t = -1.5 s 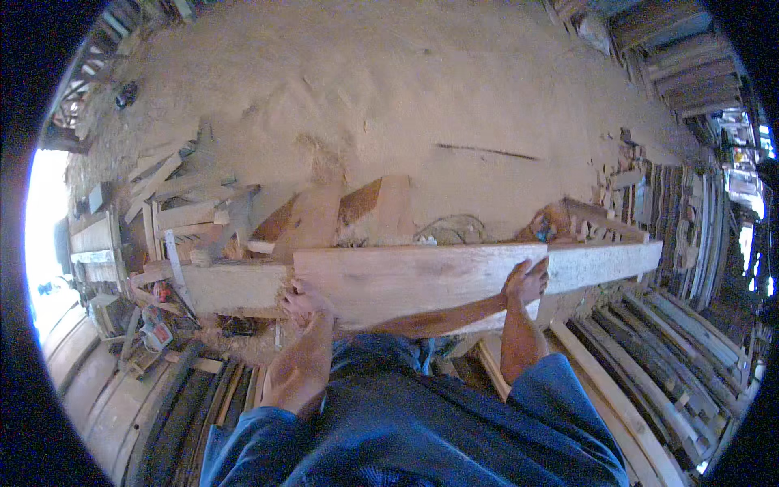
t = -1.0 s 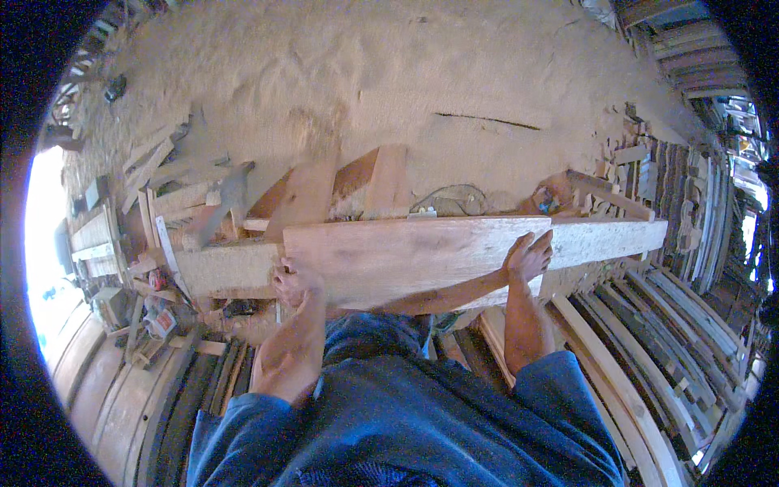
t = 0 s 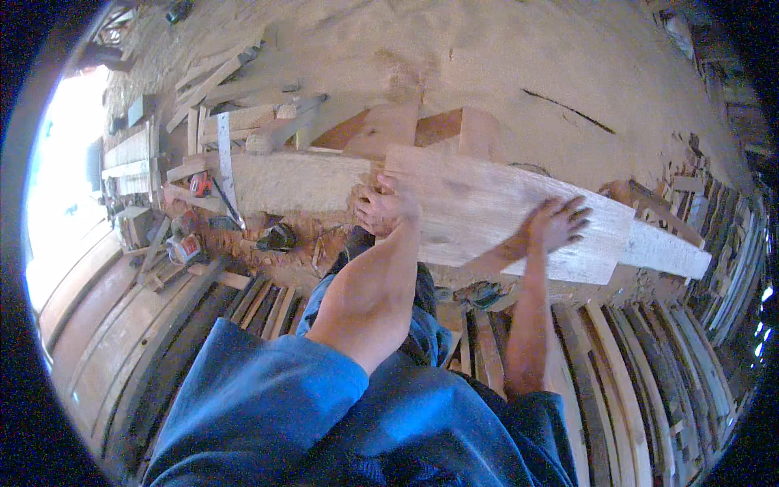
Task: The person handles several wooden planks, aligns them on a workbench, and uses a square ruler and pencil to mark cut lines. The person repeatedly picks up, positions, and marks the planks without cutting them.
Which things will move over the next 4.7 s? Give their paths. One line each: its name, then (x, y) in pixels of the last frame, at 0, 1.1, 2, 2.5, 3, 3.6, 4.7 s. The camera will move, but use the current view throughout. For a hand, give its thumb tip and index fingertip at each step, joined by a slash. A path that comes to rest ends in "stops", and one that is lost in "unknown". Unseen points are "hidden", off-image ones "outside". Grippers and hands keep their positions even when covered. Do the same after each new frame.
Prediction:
wide pinkish wooden plank: (517, 217) (503, 224) (521, 225) (520, 210) (514, 209) stops
wide wooden plank with a dark knot: (387, 130) (378, 137) (376, 84) (225, 137) (250, 219) (255, 199) (260, 177)
left hand: (387, 171)/(371, 182) (358, 155)/(354, 156) (363, 79)/(367, 79) (182, 197)/(179, 170) (262, 312)/(232, 285) (283, 314)/(251, 275) (259, 304)/(237, 257)
right hand: (556, 198)/(583, 198) (513, 199)/(544, 195) (514, 198)/(545, 195) (510, 183)/(541, 179) (505, 174)/(535, 168) (501, 172)/(532, 165) (345, 262)/(326, 246)

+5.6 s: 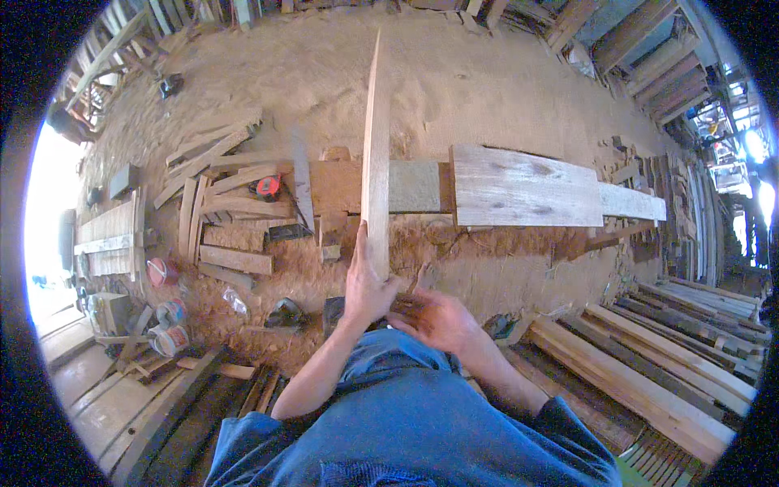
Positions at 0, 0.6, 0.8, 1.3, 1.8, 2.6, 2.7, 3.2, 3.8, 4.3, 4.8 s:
wide wooden plank with a dark knot: (375, 158) (359, 201) (360, 209) (381, 188) (397, 188) (412, 206) (409, 209) (400, 213) (397, 210) (458, 193) (527, 200)
left hand: (393, 277)/(358, 225) (319, 359)/(307, 306) (321, 358)/(308, 307) (360, 337)/(349, 300) (403, 310)/(394, 284) (356, 322)/(361, 319) (359, 320)/(365, 318) (355, 306)/(361, 309) (344, 297)/(356, 301) (403, 317)/(385, 310) (446, 288)/(434, 276)
right hand: (417, 285)/(396, 286) (299, 242)/(294, 204) (334, 162)/(337, 127) (412, 76)/(413, 73) (432, 89)/(439, 94) (435, 95)/(440, 103) (427, 93)/(433, 98) (373, 122)/(371, 119) (328, 257)/(324, 252) (428, 282)/(408, 235) (504, 242)/(491, 227)

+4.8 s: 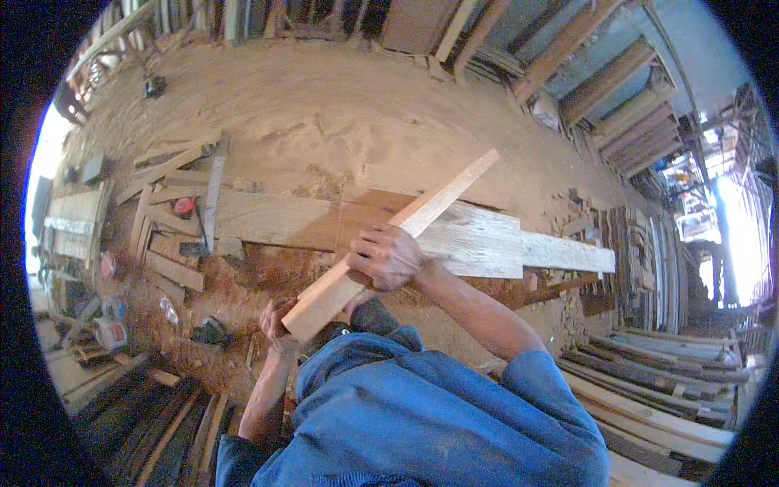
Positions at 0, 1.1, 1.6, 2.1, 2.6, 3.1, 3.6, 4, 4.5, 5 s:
wide wooden plank with a dark knot: (396, 237) (441, 250) (449, 246) (489, 250) (502, 259) (495, 258) (478, 284) (469, 286) (466, 243) (470, 233)
left hand: (305, 317)/(292, 303) (415, 346)/(422, 329) (408, 310)/(383, 297) (476, 338)/(462, 315) (468, 344)/(466, 314) (407, 308)/(407, 280) (378, 338)/(394, 318) (383, 340)/(393, 318) (362, 268)/(345, 252) (362, 233)/(340, 222)
right hand: (360, 277)/(346, 261) (450, 319)/(438, 320) (456, 313)/(436, 316) (457, 312)/(436, 314) (436, 307)/(415, 308) (418, 301)/(405, 309) (578, 288)/(567, 283) (568, 277)/(563, 275) (564, 232)/(572, 240) (555, 218)/(557, 218)

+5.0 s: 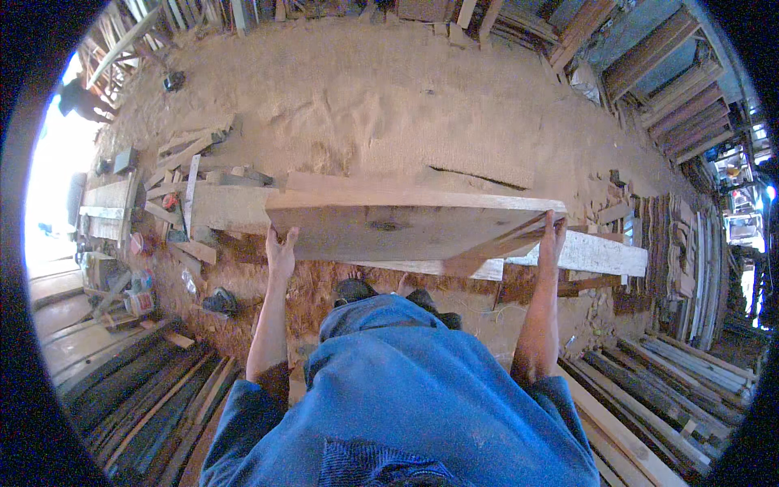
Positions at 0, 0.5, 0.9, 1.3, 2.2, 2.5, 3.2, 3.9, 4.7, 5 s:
wide wooden plank with a dark knot: (420, 228) (382, 235) (359, 233) (359, 238) (363, 240) (396, 237) (394, 225) (391, 229) (404, 215) (403, 213)
left hand: (296, 227)/(281, 215) (269, 263)/(258, 258) (270, 295)/(273, 295) (273, 310)/(275, 305) (253, 292)/(252, 290) (272, 246)/(265, 238) (289, 224)/(269, 216) (295, 213)/(269, 206) (362, 305)/(315, 269) (376, 307)/(327, 275)
right hand: (549, 211)/(559, 210) (502, 173)/(517, 170) (415, 228)/(415, 223) (441, 246)/(443, 242) (466, 241)/(482, 230) (495, 275)/(511, 273) (493, 263)/(508, 263) (487, 288)/(499, 285) (401, 290)/(401, 292) (405, 292)/(416, 280)

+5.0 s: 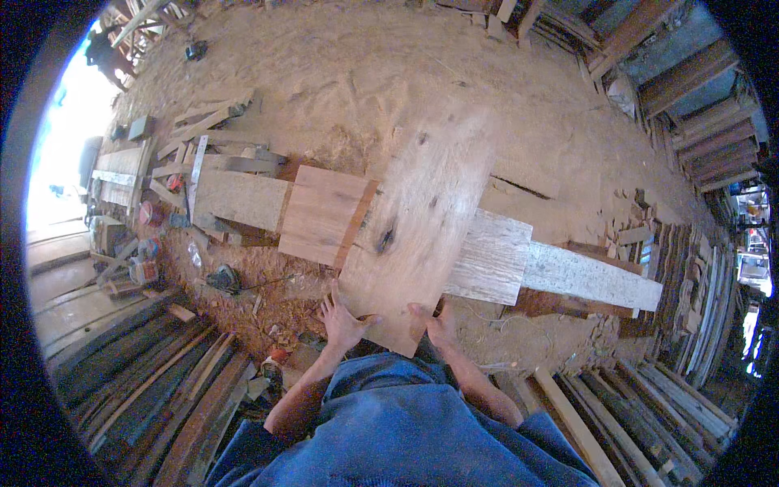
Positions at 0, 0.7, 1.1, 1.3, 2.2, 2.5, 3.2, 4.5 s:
wide wooden plank with a dark knot: (420, 222) (363, 196) (331, 221) (339, 242) (419, 242) (420, 244) (400, 238) (418, 233)
left hand: (379, 319)/(331, 280) (343, 234)/(332, 219) (299, 192)/(284, 185) (300, 200)/(284, 193) (343, 259)/(349, 258) (343, 268)/(348, 264) (292, 199)/(281, 192) (297, 187)/(290, 179)
right hand: (413, 307)/(426, 294) (423, 309)/(444, 283) (423, 338)/(433, 304) (457, 327)/(469, 306) (532, 286)/(549, 265) (531, 269)/(544, 249) (499, 277)/(516, 274) (504, 279)/(515, 283)

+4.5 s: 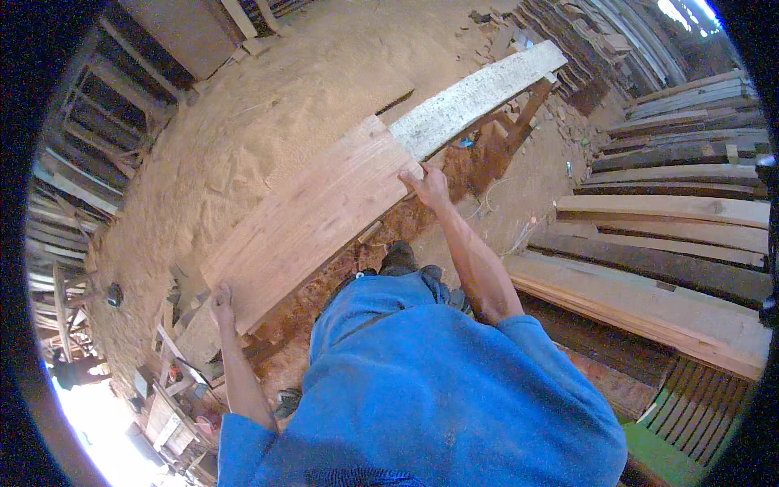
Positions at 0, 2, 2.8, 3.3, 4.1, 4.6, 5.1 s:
left hand: (227, 288)/(223, 289) (244, 330)/(246, 331) (245, 334)/(252, 334) (240, 330)/(247, 332) (237, 331)/(244, 335) (234, 329)/(240, 331) (239, 328)/(244, 325)
right hand: (401, 175)/(419, 167) (413, 183)/(427, 176) (414, 186)/(425, 179) (410, 187)/(412, 186) (411, 187)/(418, 187) (406, 178)/(414, 178) (408, 168)/(413, 172)

